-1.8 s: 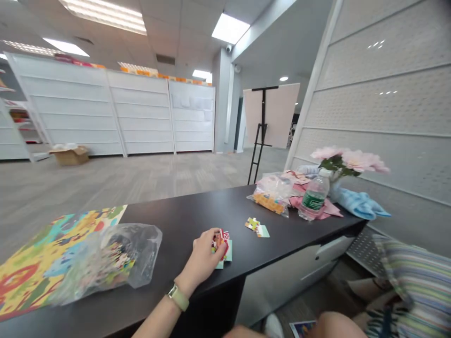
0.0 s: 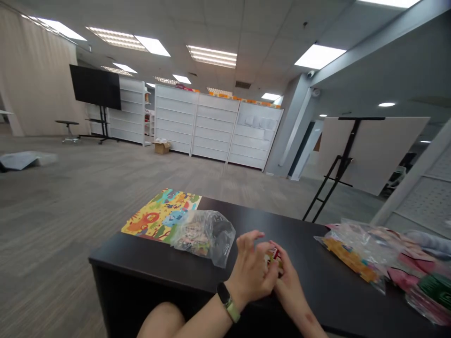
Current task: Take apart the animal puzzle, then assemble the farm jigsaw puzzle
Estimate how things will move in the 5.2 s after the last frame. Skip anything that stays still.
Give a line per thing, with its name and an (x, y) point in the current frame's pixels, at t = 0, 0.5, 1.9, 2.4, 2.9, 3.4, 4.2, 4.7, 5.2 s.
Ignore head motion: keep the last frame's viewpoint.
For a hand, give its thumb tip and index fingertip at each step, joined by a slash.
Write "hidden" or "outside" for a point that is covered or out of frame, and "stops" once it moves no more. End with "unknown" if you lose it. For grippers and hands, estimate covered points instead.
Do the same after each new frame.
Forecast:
clear plastic bag of puzzle pieces: (203, 236) (196, 233) (354, 271) stops
colorful animal jigsaw puzzle: (162, 215) (162, 215) (167, 216) (248, 253) (248, 254) (255, 256) (255, 254) (251, 254) (257, 257)
left hand: (271, 263)/(271, 248) (212, 230)/(214, 221) (200, 232)/(194, 226) (258, 276)/(264, 255) (266, 290)/(265, 269) (290, 317)/(290, 292) (282, 299)/(289, 286) (264, 302)/(266, 256) (275, 301)/(267, 269)
right hand: (262, 266)/(269, 244) (203, 218)/(199, 224) unknown

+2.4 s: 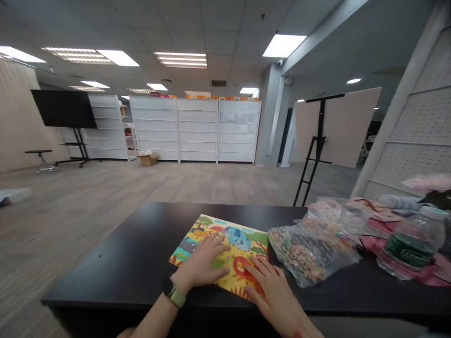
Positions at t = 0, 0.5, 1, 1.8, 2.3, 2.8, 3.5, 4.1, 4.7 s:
colorful animal jigsaw puzzle: (224, 252) (228, 251) (232, 253) (231, 251) (230, 252) (236, 253) (247, 260) (253, 252) (251, 259)
left hand: (229, 274)/(236, 250) (239, 287)/(240, 264) (260, 310)/(262, 283) (255, 291)/(262, 276) (238, 299)/(240, 251) (249, 295)/(242, 264) (236, 320)/(241, 277) (231, 252)/(227, 262) (231, 293)/(237, 268)
right hand: (247, 287)/(242, 266) (278, 253)/(274, 241) (273, 299)/(262, 286) (283, 277)/(268, 274) (259, 298)/(255, 263) (266, 280)/(262, 265) (251, 317)/(243, 288) (255, 271)/(247, 268) (264, 298)/(246, 288)

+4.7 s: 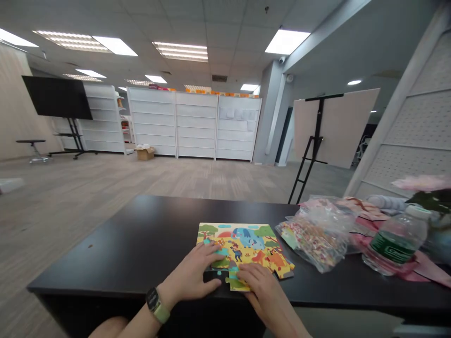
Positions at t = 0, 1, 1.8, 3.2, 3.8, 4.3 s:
colorful animal jigsaw puzzle: (242, 252) (244, 250) (247, 254) (252, 259) stops
left hand: (220, 284)/(228, 260) (218, 278)/(226, 252) (224, 319)/(229, 271) (219, 292)/(222, 256) (217, 289)/(217, 242) (216, 273)/(217, 236)
right hand: (252, 288)/(235, 279) (247, 276)/(237, 266) (241, 280)/(238, 250) (239, 287)/(235, 265) (241, 273)/(236, 264) (241, 273)/(236, 264)

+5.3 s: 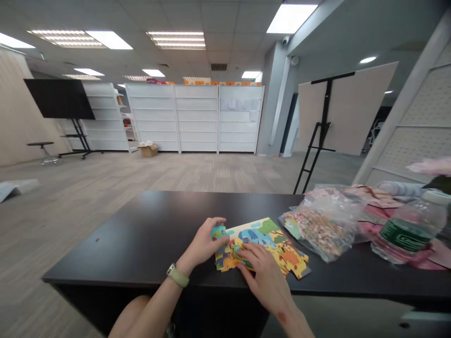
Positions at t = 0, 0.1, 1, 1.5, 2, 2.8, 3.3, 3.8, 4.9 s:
left hand: (227, 238)/(226, 223) (231, 255)/(229, 233) (223, 231)/(217, 217) (224, 225)/(216, 214) (230, 256)/(229, 243) (231, 259)/(231, 237) (228, 239)/(227, 224) (237, 244)/(235, 229) (241, 260)/(239, 240)
right hand: (242, 263)/(235, 254) (241, 263)/(235, 255) (241, 263)/(235, 256) (241, 263)/(229, 250) (243, 263)/(237, 249) (242, 260)/(241, 239) (244, 259)/(237, 249) (245, 258)/(239, 252) (257, 249)/(249, 249)

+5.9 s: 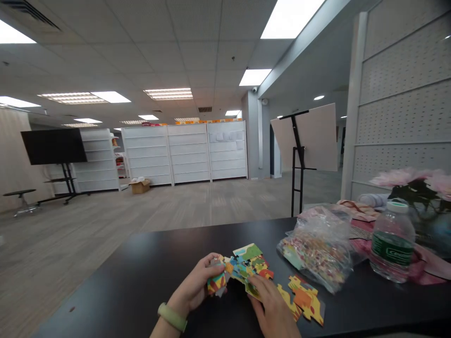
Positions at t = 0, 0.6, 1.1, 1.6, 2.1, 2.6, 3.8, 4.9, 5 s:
colorful animal jigsaw puzzle: (247, 270) (250, 277) (242, 277) (240, 281) (241, 278) (240, 279) (243, 271) (213, 269) (216, 271)
left hand: (228, 266)/(225, 263) (235, 261)/(240, 265) (232, 274)/(231, 259) (235, 274)/(229, 259) (240, 270)/(231, 259) (237, 268)/(230, 258) (244, 271)/(236, 256) (216, 261)/(205, 247) (218, 264)/(208, 250)
right hand: (255, 292)/(248, 278) (259, 292)/(246, 283) (257, 280)/(250, 260) (259, 263)/(258, 266) (258, 266)/(251, 257) (244, 280)/(236, 273) (274, 260)/(280, 245) outside/(263, 324) outside/(270, 336)

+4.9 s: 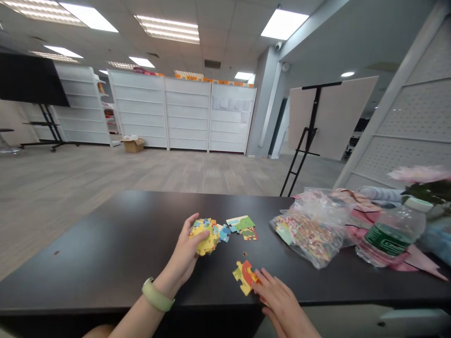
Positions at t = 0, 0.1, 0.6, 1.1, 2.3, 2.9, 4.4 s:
colorful animal jigsaw puzzle: (207, 236) (210, 238) (217, 245) (203, 247) (201, 232) (198, 231) (223, 254)
left hand: (211, 230)/(200, 214) (214, 233)/(203, 217) (221, 241)/(215, 225) (206, 223)/(210, 227) (200, 223)/(199, 217) (197, 221)/(196, 215) (223, 232)/(228, 235)
right hand: (263, 311)/(248, 284) (271, 306)/(253, 295) (247, 307)/(236, 281) (208, 246)/(208, 217) (256, 227)/(256, 238) (244, 283)/(231, 266) (227, 269)/(220, 245)

